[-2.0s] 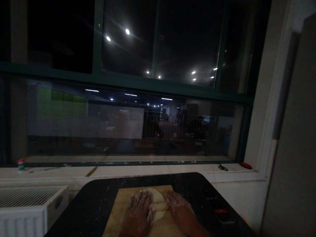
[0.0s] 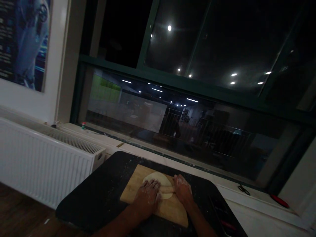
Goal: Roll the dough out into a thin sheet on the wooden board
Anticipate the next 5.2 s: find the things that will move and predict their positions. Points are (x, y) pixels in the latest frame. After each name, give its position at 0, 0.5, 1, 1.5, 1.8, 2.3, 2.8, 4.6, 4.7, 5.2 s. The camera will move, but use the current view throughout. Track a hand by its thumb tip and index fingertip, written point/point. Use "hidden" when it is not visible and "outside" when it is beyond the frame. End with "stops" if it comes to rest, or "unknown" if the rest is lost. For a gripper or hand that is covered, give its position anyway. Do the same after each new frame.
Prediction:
wooden rolling pin: (165, 190) (160, 180) (161, 179) (168, 184) (166, 189) (158, 174) (158, 176) (163, 175) (163, 175) (160, 184)
left hand: (159, 192)/(161, 184) (156, 182)/(157, 174) (157, 185)/(158, 176) (162, 194)/(170, 184) (159, 193)/(166, 183) (150, 169)/(153, 168) (152, 171)/(153, 165) (158, 164)/(158, 164) (157, 165)/(158, 164) (151, 179)/(157, 174)
right hand: (177, 182)/(174, 177) (158, 165)/(160, 163) (158, 162)/(159, 163) (176, 178)/(173, 176) (176, 183)/(174, 180) unknown

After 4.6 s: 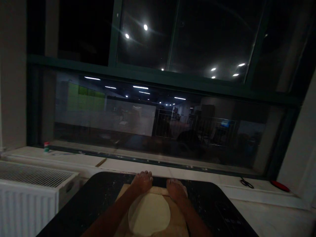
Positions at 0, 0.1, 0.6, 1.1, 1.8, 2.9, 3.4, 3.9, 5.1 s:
wooden rolling pin: (159, 191) (159, 192) (155, 208) (156, 207) (162, 202) (149, 219) (157, 201) (152, 209) (173, 187)
pale round dough sheet: (149, 213) (149, 213) (149, 213) (149, 213) (149, 213) (149, 213) (149, 213) (149, 213) (153, 227)
left hand: (150, 178)/(150, 178) (150, 180)/(151, 178) (142, 206)/(150, 195) (148, 196)/(153, 188) unknown
right hand: (170, 185)/(169, 185) (170, 186)/(169, 186) (170, 215)/(166, 205) (169, 209)/(164, 205) (174, 211)/(169, 205) (160, 222)/(160, 211) (166, 206)/(164, 202) (158, 220)/(158, 205) (177, 197)/(171, 197)

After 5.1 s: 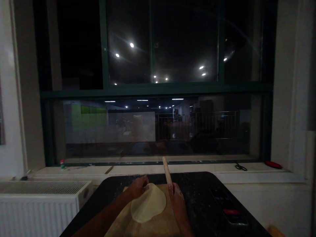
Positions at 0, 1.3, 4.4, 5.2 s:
wooden rolling pin: (168, 178) (169, 179) (159, 205) (163, 210)
pale round dough sheet: (149, 203) (148, 200) (142, 192) (142, 192)
left hand: (148, 186)/(147, 186) (155, 186)/(152, 192) (147, 197)/(149, 184) (155, 211)/(154, 197)
right hand: (171, 184)/(168, 186) (172, 184)/(169, 185) (168, 191)/(165, 182) (170, 196)/(168, 192)

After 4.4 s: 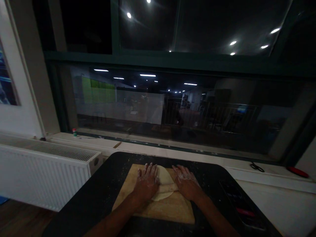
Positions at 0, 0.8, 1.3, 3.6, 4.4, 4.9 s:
wooden rolling pin: (165, 188) (170, 194) hidden (168, 189) (168, 182) (164, 175)
left hand: (154, 179)/(156, 167) (162, 194)/(161, 180) (154, 174)/(154, 166) (158, 181)/(161, 171) (156, 175)/(159, 168) (155, 160)/(155, 160)
right hand: (177, 178)/(173, 168) (178, 183)/(175, 178) (170, 169)/(167, 166) (185, 185)/(182, 179) (178, 172)/(176, 168) (170, 162)/(173, 160)

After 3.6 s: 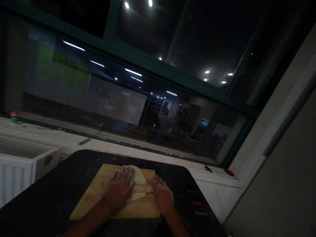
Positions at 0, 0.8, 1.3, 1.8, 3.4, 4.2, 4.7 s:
wooden rolling pin: (140, 189) (140, 182) (137, 175) (139, 183) (140, 181) (133, 202) (163, 181)
left hand: (131, 182)/(136, 171) (130, 175)/(133, 169) (130, 161)/(130, 160) (130, 173)/(133, 162) (134, 171)/(136, 162) (105, 201)/(114, 190) (128, 166)/(128, 166)
right hand: (156, 184)/(154, 179) (151, 172)/(150, 169) (144, 163)/(148, 161) (153, 176)/(151, 171) (152, 174)/(150, 170) (144, 210)/(151, 197) (163, 195)/(158, 191)

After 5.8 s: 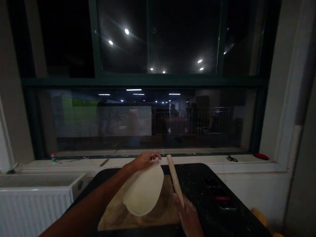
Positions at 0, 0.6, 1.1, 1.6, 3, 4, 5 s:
wooden rolling pin: (176, 182) (153, 192) (157, 194) (159, 186) stops
pale round dough sheet: (145, 189) (145, 202) stops
left hand: (157, 158)/(157, 158) (129, 171)/(134, 169) (149, 178)/(153, 173) (151, 174)/(152, 170) (151, 173)/(152, 171) (151, 171)/(153, 171) (152, 174)/(154, 174)
right hand: (175, 195)/(172, 198) (164, 200)/(165, 199) (168, 189)/(166, 187) (171, 180)/(168, 177) (172, 182)/(169, 177) (168, 181)/(167, 176) (169, 186)/(168, 180)

